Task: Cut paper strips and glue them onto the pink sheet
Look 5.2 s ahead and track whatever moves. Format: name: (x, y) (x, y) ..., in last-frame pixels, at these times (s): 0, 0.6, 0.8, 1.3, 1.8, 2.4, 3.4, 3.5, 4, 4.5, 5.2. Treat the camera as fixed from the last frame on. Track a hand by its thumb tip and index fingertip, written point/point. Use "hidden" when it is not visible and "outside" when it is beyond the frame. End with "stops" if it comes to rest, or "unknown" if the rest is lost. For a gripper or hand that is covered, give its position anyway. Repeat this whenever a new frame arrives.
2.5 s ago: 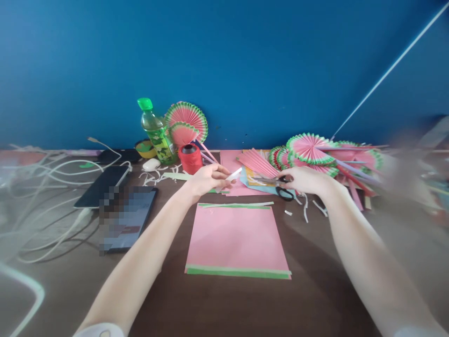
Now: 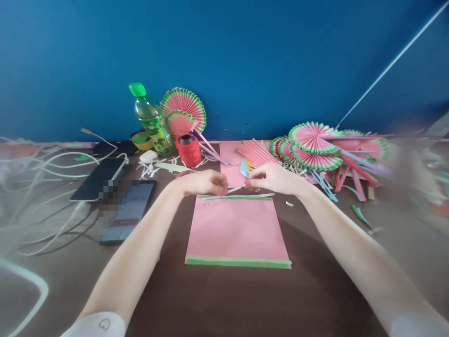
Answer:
left hand: (224, 193)/(225, 195) (234, 195)/(230, 199) stops
right hand: (246, 183)/(251, 190) (251, 194)/(253, 197) (252, 193)/(255, 197) (249, 191)/(252, 193) (250, 191)/(252, 193) (250, 192)/(253, 194) (248, 194)/(255, 196) stops

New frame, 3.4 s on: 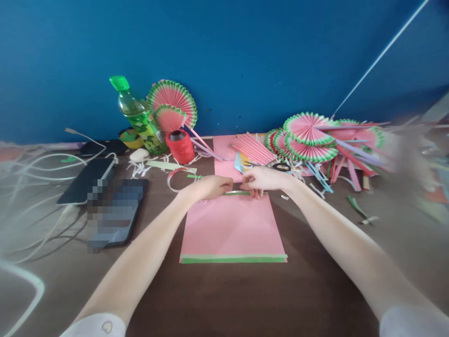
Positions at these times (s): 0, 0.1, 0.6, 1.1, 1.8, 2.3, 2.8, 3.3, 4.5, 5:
thin white tape roll: (182, 180) (182, 180) (182, 180) (182, 180) (182, 180) (182, 180) (182, 180) (182, 180) (182, 180) (194, 180)
left hand: (230, 188)/(227, 194) (230, 189)/(226, 195) (229, 189)/(227, 195) (228, 188)/(228, 194) (228, 189)/(227, 194) (229, 188)/(227, 194) (230, 189)/(228, 193) (230, 189)/(224, 193) (206, 186)/(201, 188) (185, 191)/(187, 187)

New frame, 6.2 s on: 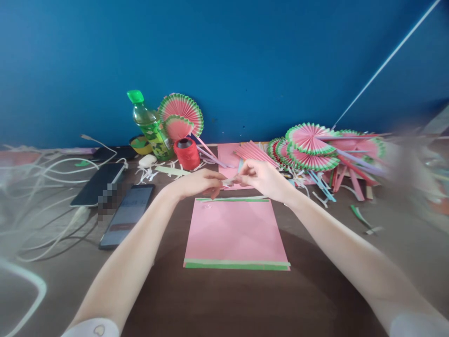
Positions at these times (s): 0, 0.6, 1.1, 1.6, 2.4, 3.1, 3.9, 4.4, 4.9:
thin white tape roll: (219, 186) (221, 195) (206, 181) (192, 183) (174, 187) stops
short pale green paper strip: (229, 181) (231, 196) (245, 168) (244, 177) (221, 195) (222, 195) (224, 199) (225, 201) (220, 207)
left hand: (223, 185)/(227, 193) (228, 197)/(216, 206) (218, 181)/(220, 188) unknown
right hand: (235, 179)/(242, 180) (238, 188)/(245, 186) (251, 168)/(260, 169) (245, 182)/(247, 181) (228, 200)/(230, 195) (228, 207)/(231, 199) (237, 202)/(234, 201) (238, 194)/(238, 194) (226, 205)/(229, 209)

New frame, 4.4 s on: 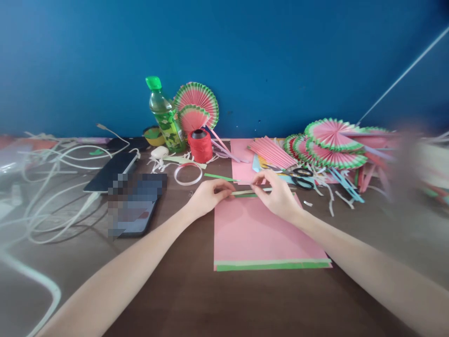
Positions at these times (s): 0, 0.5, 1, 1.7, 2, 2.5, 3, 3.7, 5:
short pale green paper strip: (241, 193) (235, 200) (236, 200) (236, 200) (236, 200) (235, 200) (235, 200) (233, 201) (236, 195)
right hand: (255, 186)/(256, 186) (242, 197)/(246, 202) (242, 196)/(245, 201) (243, 197)/(246, 201) (242, 197)/(246, 200) (242, 197)/(246, 200) (242, 198)/(247, 201) (242, 198)/(248, 201) (248, 197)/(242, 192)

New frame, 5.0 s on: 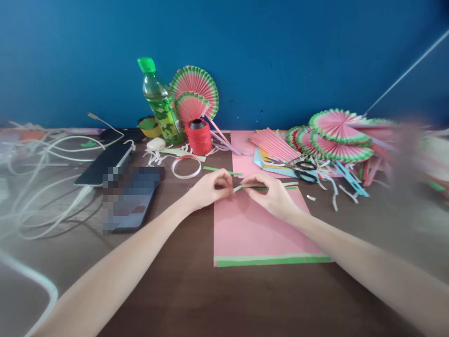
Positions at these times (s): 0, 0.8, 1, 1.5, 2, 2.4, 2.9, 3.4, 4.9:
left hand: (233, 192)/(230, 189) (231, 195)/(231, 191) (233, 196)/(232, 193) (233, 193)/(229, 190) (231, 187)/(227, 184) (223, 179)/(226, 180) (235, 191)/(234, 192) (235, 190)/(234, 193) (230, 190)/(233, 193)

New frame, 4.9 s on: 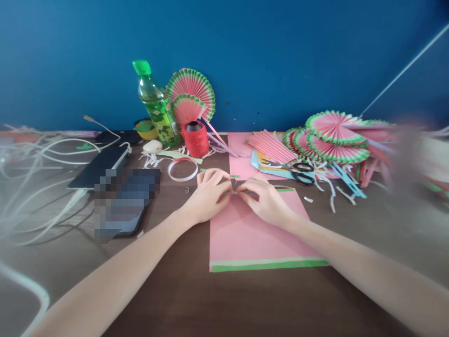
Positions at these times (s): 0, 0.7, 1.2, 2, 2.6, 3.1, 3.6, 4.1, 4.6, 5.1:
long pale green paper strip: (261, 191) (265, 189) (261, 191) (260, 191) (247, 191) (247, 191) (247, 192) (244, 191) (244, 192) (251, 175)
white tape backing piece: hidden (204, 162) (216, 165) stops
left hand: (226, 193)/(229, 196) (195, 171)/(199, 178) (228, 187)/(230, 185) (230, 190)/(231, 192) (230, 195)/(233, 197) (231, 194)/(233, 198) (232, 196)/(233, 199) (233, 196)/(235, 199) (233, 196)/(234, 199) (218, 188)/(219, 192)
right hand: (241, 193)/(237, 197) (248, 189)/(244, 192) (242, 194)/(237, 196) (243, 191)/(241, 195) (243, 194)/(241, 196) (243, 195)/(239, 198) (240, 195)/(239, 198) (244, 198)/(239, 200) (244, 198)/(240, 199) (265, 175)/(263, 182)

